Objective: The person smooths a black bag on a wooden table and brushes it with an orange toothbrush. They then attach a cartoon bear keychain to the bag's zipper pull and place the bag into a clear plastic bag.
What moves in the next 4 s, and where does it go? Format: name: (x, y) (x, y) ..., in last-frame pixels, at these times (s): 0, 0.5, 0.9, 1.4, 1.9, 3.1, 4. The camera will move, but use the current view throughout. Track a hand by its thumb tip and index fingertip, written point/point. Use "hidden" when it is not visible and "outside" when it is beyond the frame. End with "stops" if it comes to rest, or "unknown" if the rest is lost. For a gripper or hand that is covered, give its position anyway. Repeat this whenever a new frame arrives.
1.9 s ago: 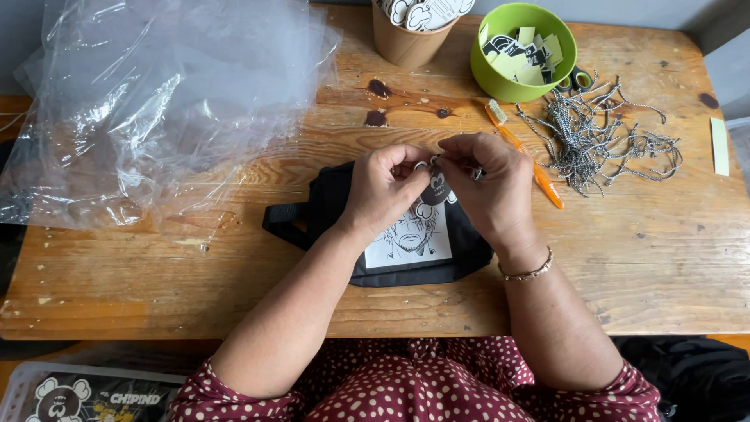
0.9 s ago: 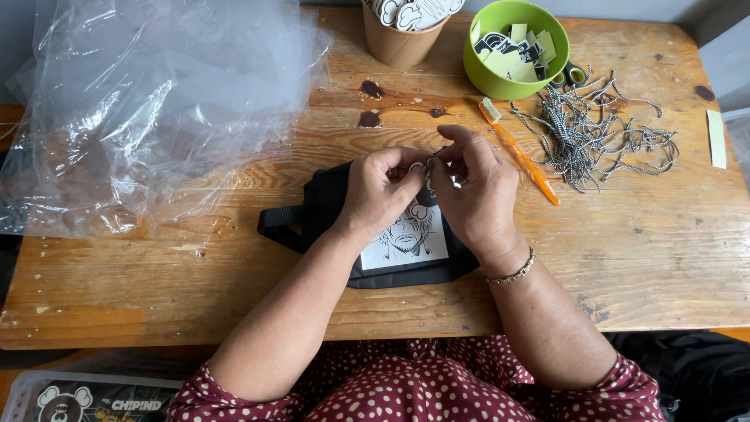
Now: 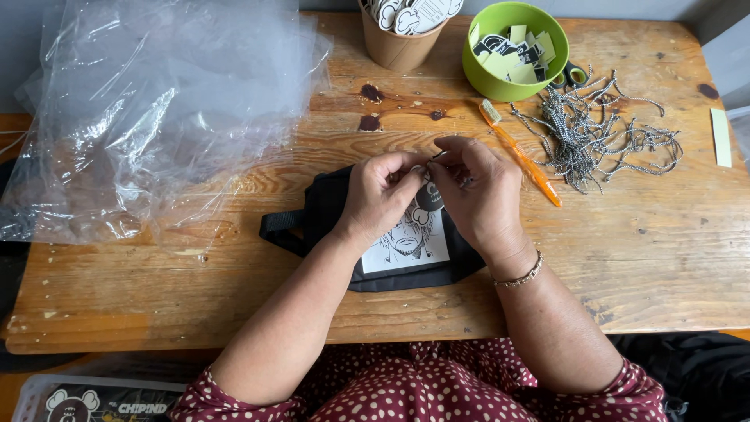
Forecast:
left hand: (425, 170)/(434, 163) (430, 166)/(437, 158) (423, 163)/(427, 157) (425, 161)/(428, 156) (424, 163)/(428, 156) (425, 162)/(429, 164) (438, 154)/(441, 162)
right hand: (437, 165)/(438, 142) (437, 163)/(436, 149) (434, 165)/(423, 157) (430, 162)/(427, 158) (427, 169)/(441, 139) (429, 163)/(441, 154) (428, 159)/(438, 153)

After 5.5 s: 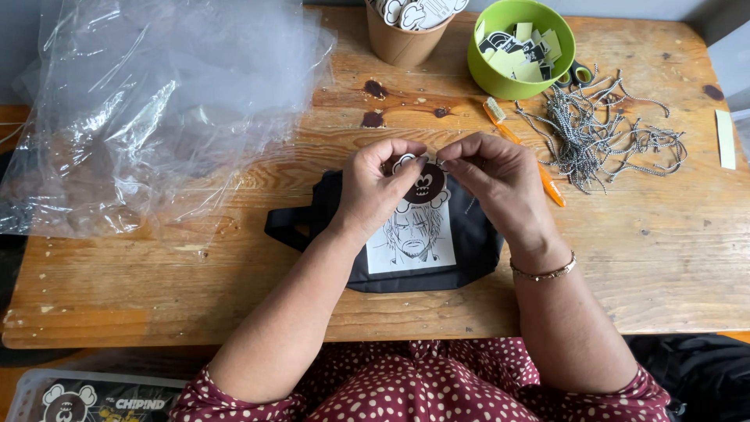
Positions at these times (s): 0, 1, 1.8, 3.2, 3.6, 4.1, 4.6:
cartoon bear keychain tag: (424, 183) (414, 173) (422, 222) (411, 184) (422, 179) (432, 176) (434, 171)
left hand: (420, 161)/(426, 148) (408, 151)/(424, 136) (441, 171)/(444, 167) (407, 141)/(393, 158) (425, 151)/(409, 168) (432, 156)/(423, 166) (434, 157)/(427, 163)
right hand: (444, 160)/(442, 154) (438, 157)/(438, 167) (444, 166)/(447, 187) (438, 178)/(442, 181) (435, 168)/(439, 175) (437, 160)/(444, 172) (438, 162)/(442, 167)

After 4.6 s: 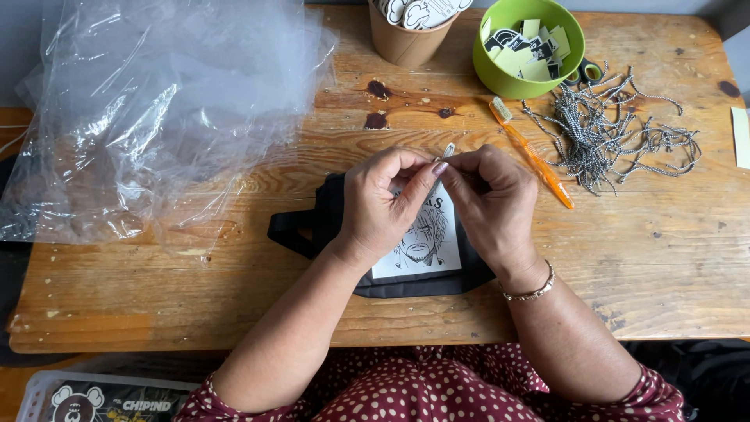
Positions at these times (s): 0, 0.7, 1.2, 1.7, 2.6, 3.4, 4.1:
cartoon bear keychain tag: (438, 176) (442, 185) (431, 193) (417, 202) (427, 223) (432, 231) (451, 214)
left hand: (438, 161)/(432, 167) (424, 163)/(427, 149) (430, 164)/(425, 150) (400, 157)/(405, 135) (405, 166)/(411, 129) (423, 167)/(421, 160) (415, 192)/(396, 179)
right hand: (443, 166)/(447, 171) (432, 163)/(435, 157) (433, 168)/(437, 160) (444, 210)/(431, 207) (431, 174)/(430, 179) (421, 183)/(421, 183) (460, 181)/(458, 185)

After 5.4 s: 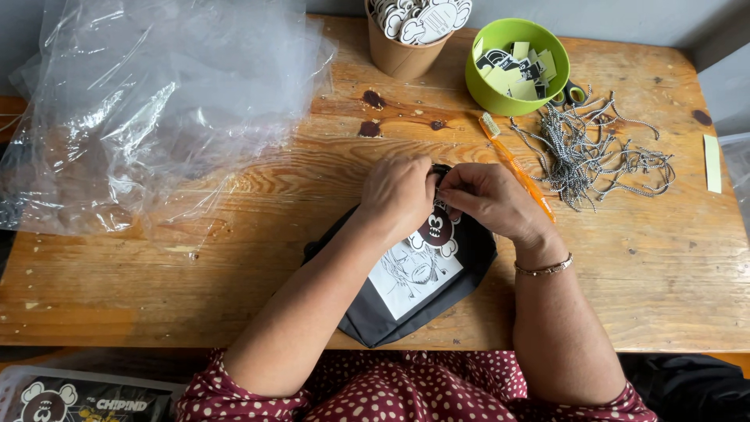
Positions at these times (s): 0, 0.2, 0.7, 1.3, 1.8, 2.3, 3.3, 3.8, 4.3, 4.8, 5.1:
left hand: (435, 176)/(425, 179) (435, 187)/(424, 191) (437, 183)/(433, 181) (439, 186)/(436, 192) (442, 181)/(441, 188) (444, 188)/(445, 189) (424, 180)/(422, 190) (428, 197)/(421, 195) (424, 184)/(419, 195) (427, 176)/(434, 167) (420, 167)/(423, 157)
right hand: (441, 199)/(437, 198) (439, 196)/(436, 196) (458, 209)/(456, 208) (449, 221)/(444, 217) (448, 222)/(443, 217) (450, 222)/(444, 216) (452, 223)/(444, 218) (452, 222)/(445, 217) (453, 221)/(446, 217) (441, 186)/(443, 186) (441, 176)/(443, 176)

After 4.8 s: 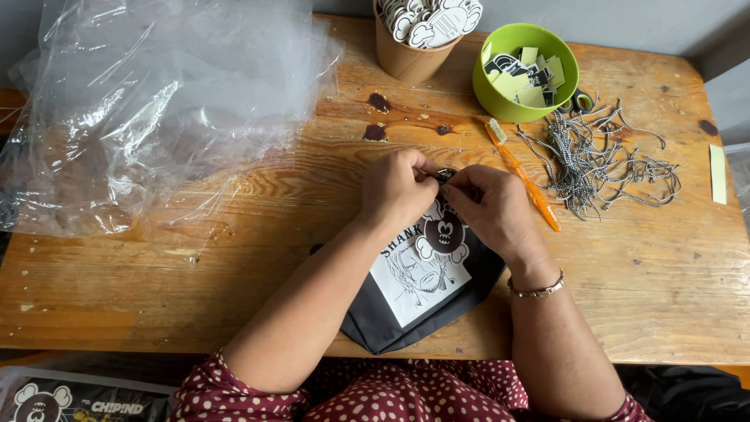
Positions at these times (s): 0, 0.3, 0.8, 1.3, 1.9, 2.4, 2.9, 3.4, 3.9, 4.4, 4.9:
right hand: (447, 192)/(448, 193) (447, 182)/(449, 182) (444, 180)/(443, 179) (444, 185)/(444, 184) (438, 181)/(438, 179) (440, 179)/(439, 175) (440, 178)/(435, 175) (438, 187)/(438, 185) (437, 183)/(438, 180) stops

